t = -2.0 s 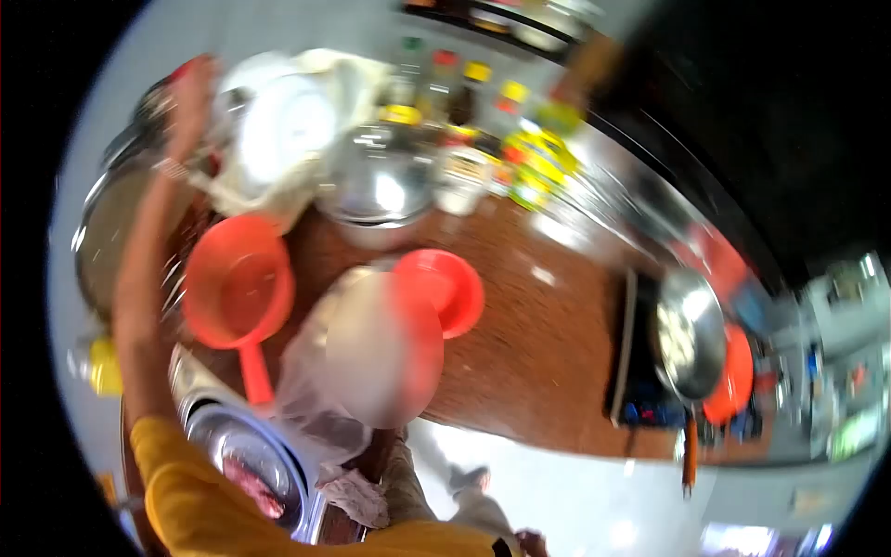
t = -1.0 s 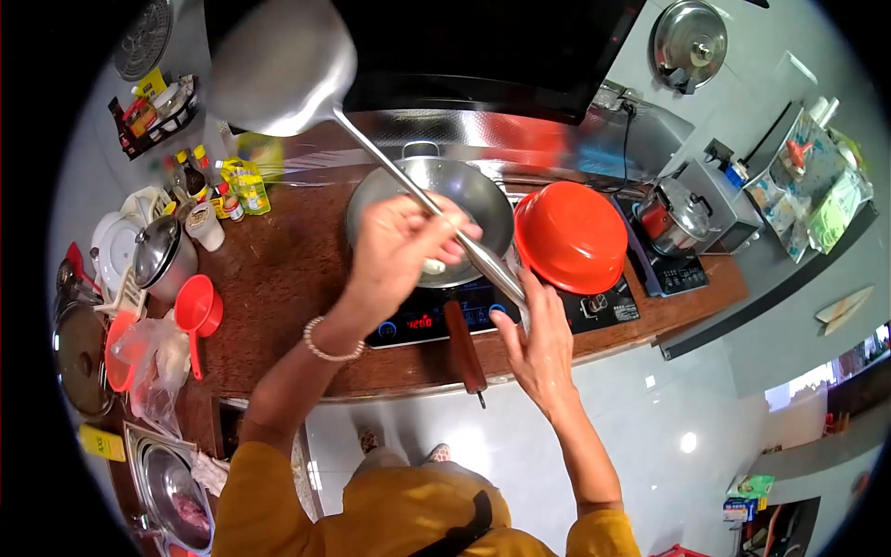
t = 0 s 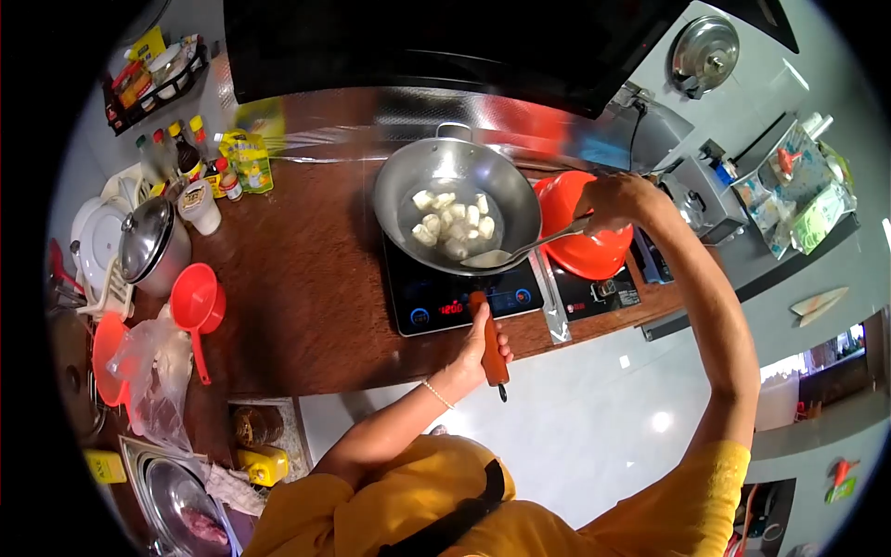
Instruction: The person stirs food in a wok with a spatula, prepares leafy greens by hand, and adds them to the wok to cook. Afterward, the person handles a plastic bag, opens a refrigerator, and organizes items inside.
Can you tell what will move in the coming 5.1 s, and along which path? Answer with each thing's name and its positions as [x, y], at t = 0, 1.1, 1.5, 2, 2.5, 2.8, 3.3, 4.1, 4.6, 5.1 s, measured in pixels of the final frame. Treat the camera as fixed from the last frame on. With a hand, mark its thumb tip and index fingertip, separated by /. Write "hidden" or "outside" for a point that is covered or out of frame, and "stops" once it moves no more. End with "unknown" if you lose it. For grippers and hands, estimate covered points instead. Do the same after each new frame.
long metal spatula: [529, 248] [505, 221] [521, 255] [495, 240] [518, 218] [544, 247] [515, 242] [506, 242] [521, 209] [511, 247]
left hand: [486, 302]/[498, 329] [484, 303]/[495, 329] [484, 302]/[494, 331] [482, 302]/[491, 331] [479, 302]/[488, 330] [478, 303]/[488, 330] [473, 301]/[483, 329] stops
right hand: [594, 235]/[585, 226] [553, 231]/[555, 227] [567, 245]/[563, 237] [516, 278]/[515, 271] [553, 244]/[556, 250] [599, 249]/[592, 233] [548, 241]/[551, 236] [531, 241]/[527, 232] [569, 221]/[579, 225] [560, 249]/[550, 240]

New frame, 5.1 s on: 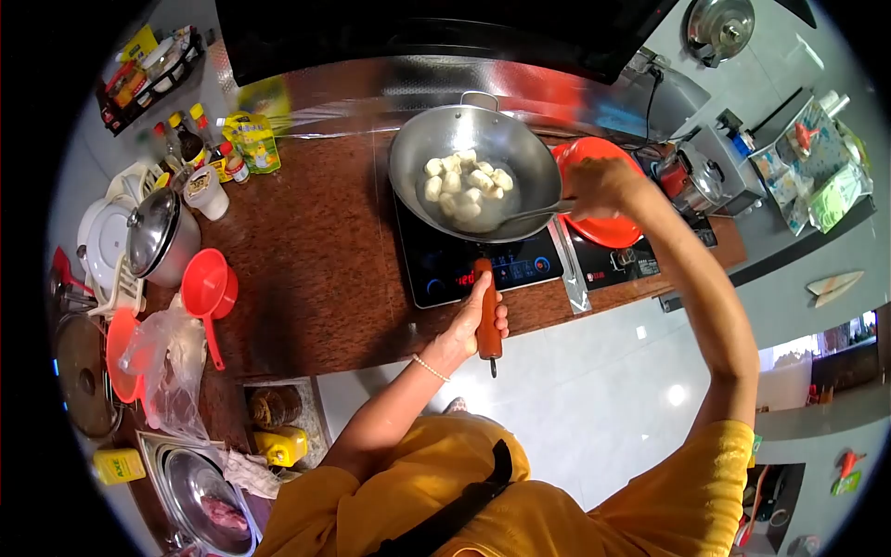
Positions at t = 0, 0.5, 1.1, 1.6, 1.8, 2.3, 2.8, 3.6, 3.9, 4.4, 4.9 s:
long metal spatula: [529, 213] [496, 186] [562, 209] [542, 217] [543, 217] [499, 175] [512, 162] [530, 202] [526, 174] [512, 209] [525, 160]
right hand: [581, 215]/[570, 205] [532, 208]/[537, 207] [585, 242]/[590, 246] [597, 242]/[592, 234] [603, 215]/[598, 209] [544, 181]/[554, 183] [550, 183]/[552, 176] [583, 192]/[583, 182] [580, 186]/[580, 179] [568, 199]/[573, 191] [570, 181]/[576, 186]

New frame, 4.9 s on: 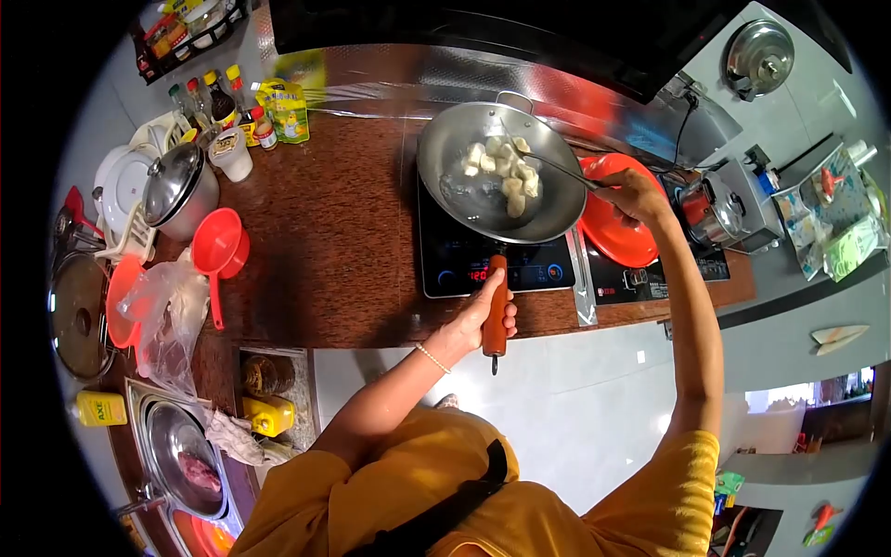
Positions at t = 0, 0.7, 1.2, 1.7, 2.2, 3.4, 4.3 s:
long metal spatula: [554, 164] [561, 177] [410, 236] [348, 251] hidden hidden hidden
left hand: [500, 268]/[507, 298] [419, 338]/[448, 349] [363, 479]/[373, 485] outside outside outside outside
right hand: [596, 191]/[601, 197] [599, 244]/[590, 253] [463, 395]/[461, 337] [351, 314]/[360, 291] [265, 402]/[258, 371] outside unknown

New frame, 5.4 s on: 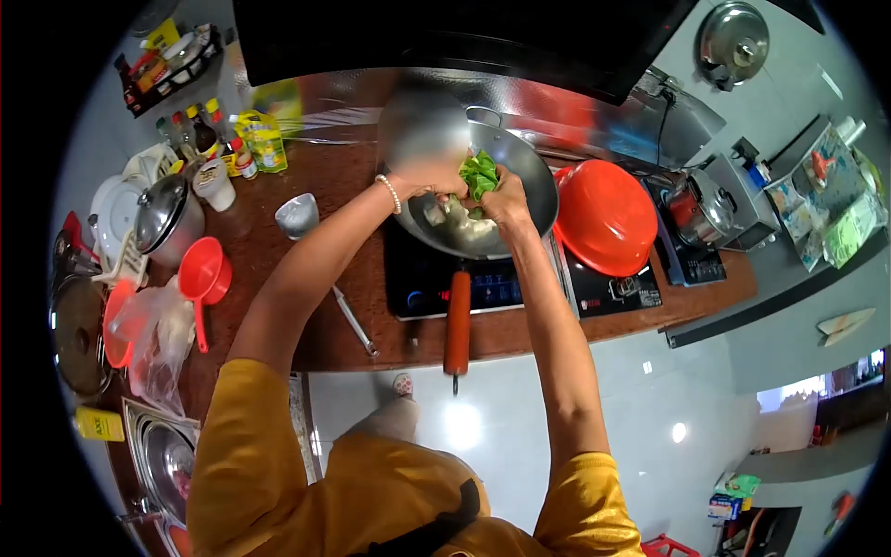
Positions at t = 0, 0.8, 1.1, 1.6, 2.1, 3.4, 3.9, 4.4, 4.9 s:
long metal spatula: [331, 283] [331, 283] [331, 283] [331, 283] [331, 283] [331, 283] [331, 283] [331, 283] [314, 253]
bunch of chopped leafy greens: [479, 174] [464, 198] stops
pale vegetable stem pieces: outside outside outside outside outside hidden [407, 203] hidden hidden
left hand: [461, 200]/[470, 179] [313, 283]/[312, 276] [327, 516]/[324, 513] outside outside outside [412, 219]/[406, 209] [326, 246]/[330, 245] [271, 371]/[279, 373]
right hand: [467, 202]/[478, 174] [551, 239]/[544, 240] [517, 197]/[513, 180] [258, 553]/[243, 528] outside [404, 527]/[398, 524] [511, 443]/[508, 439] [439, 416]/[435, 409] [341, 318]/[351, 301]

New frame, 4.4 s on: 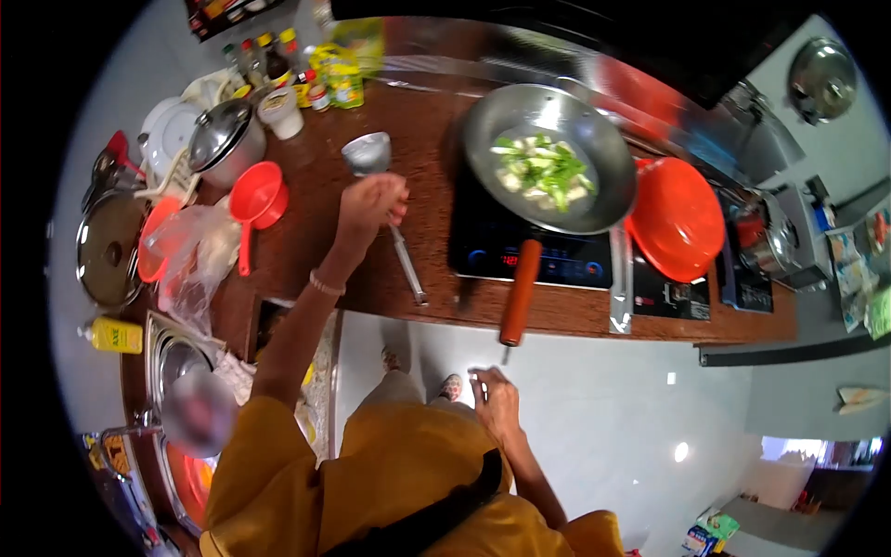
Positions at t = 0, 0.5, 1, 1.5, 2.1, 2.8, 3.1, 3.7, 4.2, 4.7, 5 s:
long metal spatula: [390, 223] [380, 193] [557, 137] [618, 221] [570, 169] [628, 230] [615, 240] [582, 168] [567, 183] [634, 188] [641, 185]
left hand: [400, 187]/[404, 186] [313, 305]/[321, 307] [412, 276]/[420, 280] [548, 273]/[555, 279] [547, 271]/[550, 278] [542, 269]/[549, 276] stops
right hand: [477, 381]/[475, 373] [397, 263]/[410, 247] [544, 300]/[566, 266] [653, 319]/[661, 285] [602, 232]/[606, 212] [690, 302]/[689, 275] [679, 311]/[677, 282] [602, 241]/[611, 218] [595, 240]/[601, 221] [725, 211]/[699, 194] [691, 172]/[686, 173]

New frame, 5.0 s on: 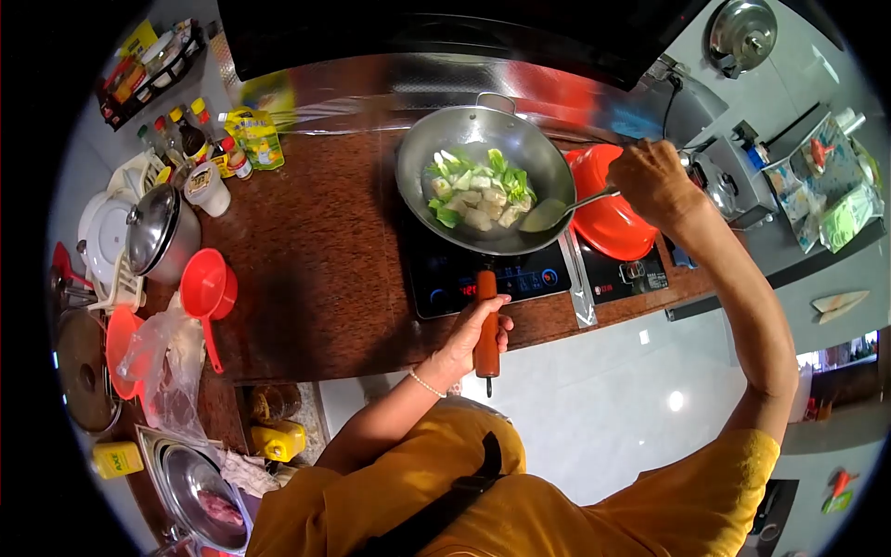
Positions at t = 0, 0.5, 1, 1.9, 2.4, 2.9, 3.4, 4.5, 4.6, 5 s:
long metal spatula: [585, 201] [558, 178] [524, 168] [540, 187] [564, 212] [556, 212] [593, 205] [592, 216] [593, 210] [585, 215]
steel wok with wooden handle: [486, 180] [486, 178] [489, 180] [504, 181] [507, 178] stops
right hand: [632, 179]/[626, 181] [626, 206]/[601, 187] [585, 191]/[556, 172] [602, 206]/[594, 203] [624, 258]/[617, 242] [626, 249]/[628, 240] [666, 183]/[642, 169] [666, 203]/[644, 198] [667, 192]/[645, 185] [645, 198]/[631, 191]

